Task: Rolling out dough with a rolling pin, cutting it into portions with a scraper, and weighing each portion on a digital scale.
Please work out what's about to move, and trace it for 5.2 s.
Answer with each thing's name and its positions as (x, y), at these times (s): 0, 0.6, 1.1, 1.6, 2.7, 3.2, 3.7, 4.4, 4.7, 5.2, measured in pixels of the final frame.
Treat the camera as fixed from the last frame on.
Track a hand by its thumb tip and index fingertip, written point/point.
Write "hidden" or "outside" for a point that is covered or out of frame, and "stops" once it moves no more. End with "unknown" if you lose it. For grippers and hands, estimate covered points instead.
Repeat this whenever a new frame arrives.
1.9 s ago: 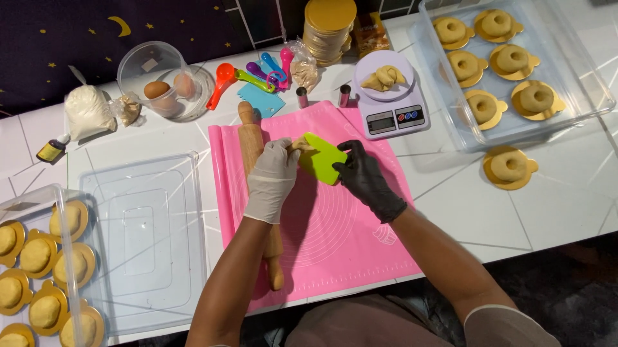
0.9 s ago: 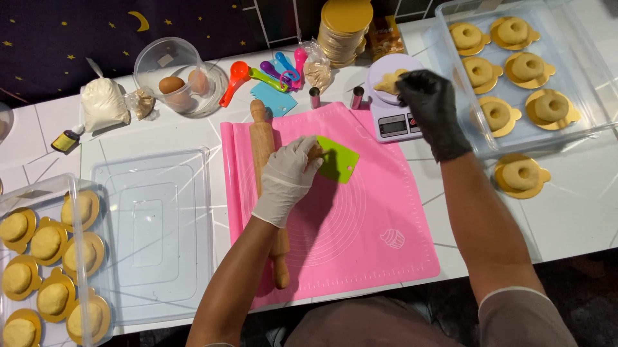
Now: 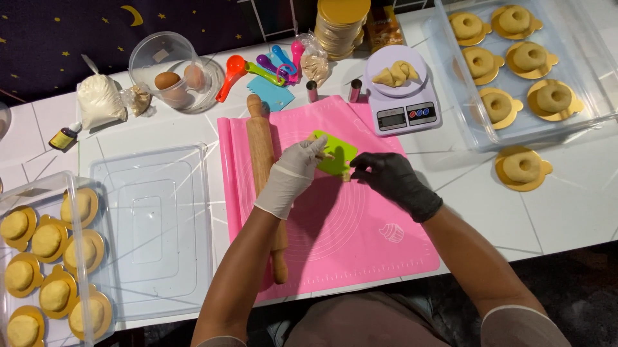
left hand: (325, 158)/(322, 144) (330, 168)/(322, 125) (309, 185)/(305, 162) (309, 184)/(310, 164) (315, 187)/(317, 163) (337, 179)/(343, 158) (338, 185)/(340, 177) (330, 172)/(333, 157) (333, 177)/(334, 148) (308, 189)/(299, 151)
right hand: (352, 176)/(353, 164) (395, 70)/(396, 69) (364, 181)/(363, 174) (366, 180)/(365, 174) (395, 77)/(397, 73) (345, 168)/(347, 161) (341, 181)/(340, 173) (343, 172)/(338, 156) (360, 138)/(360, 134) (434, 54)/(430, 47)

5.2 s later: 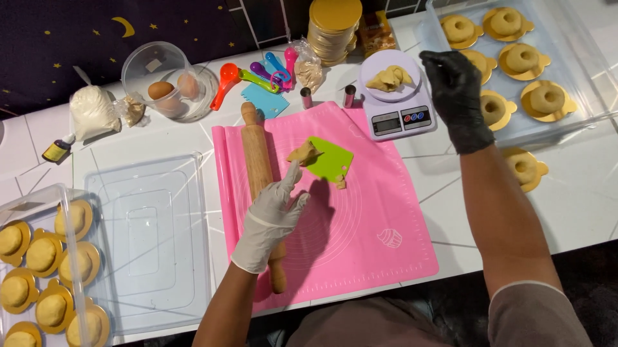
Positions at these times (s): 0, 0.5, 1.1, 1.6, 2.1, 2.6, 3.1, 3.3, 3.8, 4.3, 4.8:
wooden rolling pin: (264, 198) (264, 198) (264, 198) (264, 198) (264, 198) (264, 198) (264, 198) (264, 198) (264, 198) (258, 198) (246, 200)
green plastic dough scraper: (329, 160) (329, 160) (329, 160) (329, 160) (329, 160) (329, 160) (329, 160) (329, 160) (324, 161) (314, 138) (316, 139)
large portion of dough: (390, 79) (390, 79) (382, 81) (418, 66) (355, 224) stops
tiny scrap of dough: (341, 184) (341, 184) (341, 184) (341, 184) (341, 184) (341, 184) (341, 184) (341, 184) (335, 158) (320, 130) (319, 130)
left hand: (305, 197)/(294, 160) (307, 201)/(304, 180) (308, 201)/(304, 181) (305, 201)/(306, 182) (305, 204)/(309, 185) (303, 203)/(308, 181) (305, 197)/(306, 179) (303, 185)/(299, 167) (286, 182)/(278, 163) (280, 195)/(238, 168) (267, 207)/(223, 178)
right hand: (427, 60)/(422, 53) (385, 68)/(391, 45) (371, 87)/(373, 71) (418, 59)/(425, 65) (345, 246)/(335, 210) (338, 242)/(328, 213) (345, 244)/(339, 229) (349, 199)/(346, 187) (336, 186)/(342, 167) (336, 153)/(339, 152) (352, 235)/(348, 212)

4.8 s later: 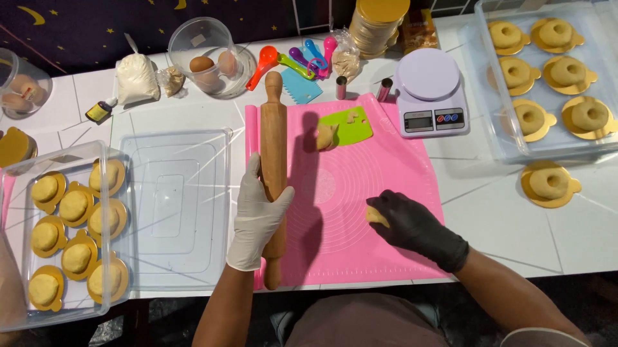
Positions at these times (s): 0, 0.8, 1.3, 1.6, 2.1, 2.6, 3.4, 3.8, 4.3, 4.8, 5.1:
wooden rolling pin: (274, 176) (369, 221) (370, 217) (366, 193) (373, 233) (369, 195) (368, 198) (363, 177) (376, 232) (371, 198) (371, 198)
large portion of dough: (377, 215) (364, 206) stops
left hand: (294, 186)/(254, 153) (356, 248)/(360, 199) (330, 221)/(323, 200) (322, 174)/(315, 161) (335, 264)/(328, 229) (333, 180)/(316, 176) (329, 176)/(312, 144) (309, 126)/(292, 106) (346, 265)/(331, 223) (337, 182)/(315, 147) (337, 189)/(322, 159)
right hand: (372, 226)/(370, 203) (413, 224)/(403, 194) (392, 231)/(399, 178) (397, 178)/(409, 136) (413, 241)/(415, 213) (394, 177)/(403, 141) (390, 175)/(397, 138) (388, 136)/(397, 102) (403, 255)/(416, 220) (387, 194)/(403, 155) (389, 196)/(392, 157)

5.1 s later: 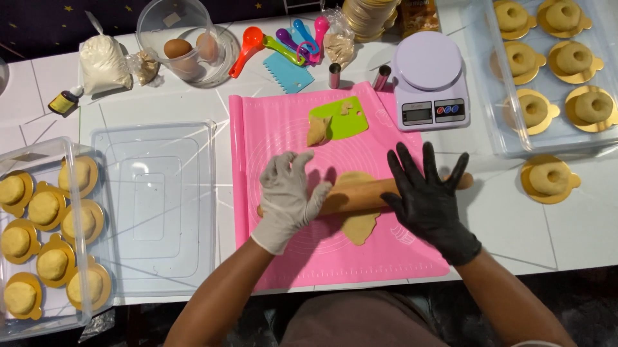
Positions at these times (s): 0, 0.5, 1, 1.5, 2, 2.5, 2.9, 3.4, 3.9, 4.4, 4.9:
wooden rolling pin: (365, 196) (369, 201) (358, 161) (359, 171) (365, 170) (359, 180) (368, 191) (371, 217) (372, 223) (373, 233) (374, 233)
left hand: (329, 187)/(312, 154) (321, 225)/(330, 180) (322, 182)/(323, 148) (324, 181)/(322, 158) (307, 174)/(308, 153) (317, 202)/(310, 173) (318, 193)/(314, 170) (318, 231)/(312, 210) (319, 240)/(317, 219) (325, 251)/(320, 233) (331, 241)/(323, 230)
right hand: (384, 193)/(388, 152) (402, 211)/(398, 183) (389, 173)/(384, 142) (361, 172)/(367, 139) (406, 167)/(411, 139) (394, 175)/(405, 153) (407, 187)/(411, 167) (412, 222)/(416, 200) (416, 233)/(417, 203) (418, 241)/(422, 212) (419, 238)/(418, 209)

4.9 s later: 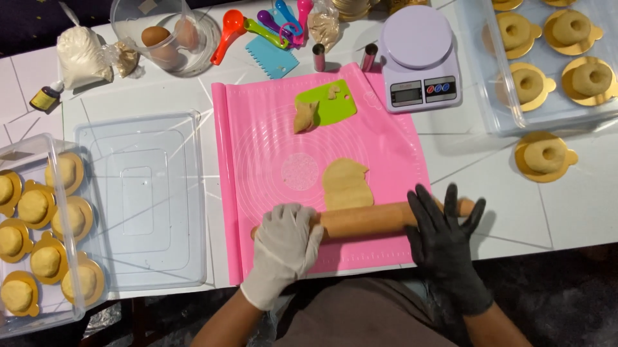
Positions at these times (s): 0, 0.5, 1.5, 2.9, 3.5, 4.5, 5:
wooden rolling pin: (363, 221) (361, 195) (357, 163) (363, 197) (361, 186) (359, 199) (360, 202)
left hand: (320, 229)/(312, 219) (320, 166)/(306, 157) (281, 106)/(269, 95) (311, 175)/(294, 147) (304, 152)/(287, 131) (321, 224)/(308, 190) (322, 229)/(312, 190)
right hand: (410, 224)/(407, 195) (395, 176)/(403, 144) (385, 114)/(402, 71) (390, 190)/(402, 150) (382, 172)/(393, 130) (354, 203)/(352, 184) (360, 162)/(353, 134)

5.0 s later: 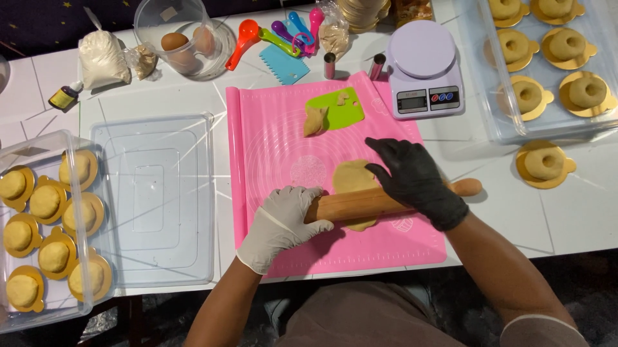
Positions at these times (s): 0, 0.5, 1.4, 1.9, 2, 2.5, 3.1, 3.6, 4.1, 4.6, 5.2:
wooden rolling pin: (368, 203) (371, 209) (315, 145) (366, 196) (365, 196) (367, 225) (366, 186) (368, 228) (365, 183) (369, 211) (372, 243)
large portion of dough: (356, 192) (356, 192) (356, 204) (359, 209) stops
left hand: (330, 228)/(321, 191) (323, 234)/(320, 195) (259, 182)/(246, 147) (311, 218)/(311, 183) (315, 217)/(314, 183) (328, 251)/(319, 217) (325, 153)/(304, 149) (333, 257)/(317, 231) (326, 151)/(305, 142) (335, 219)/(318, 181) (331, 292)/(323, 251)
right hand: (369, 164)/(363, 137) (392, 170)/(384, 162) (350, 195)/(351, 186) (413, 184)/(415, 153) (403, 180)/(402, 150) (410, 228)/(410, 197) (396, 151)/(405, 112) (407, 236)/(408, 203) (392, 142)/(400, 101) (397, 205)/(404, 168) (417, 273)/(418, 241)

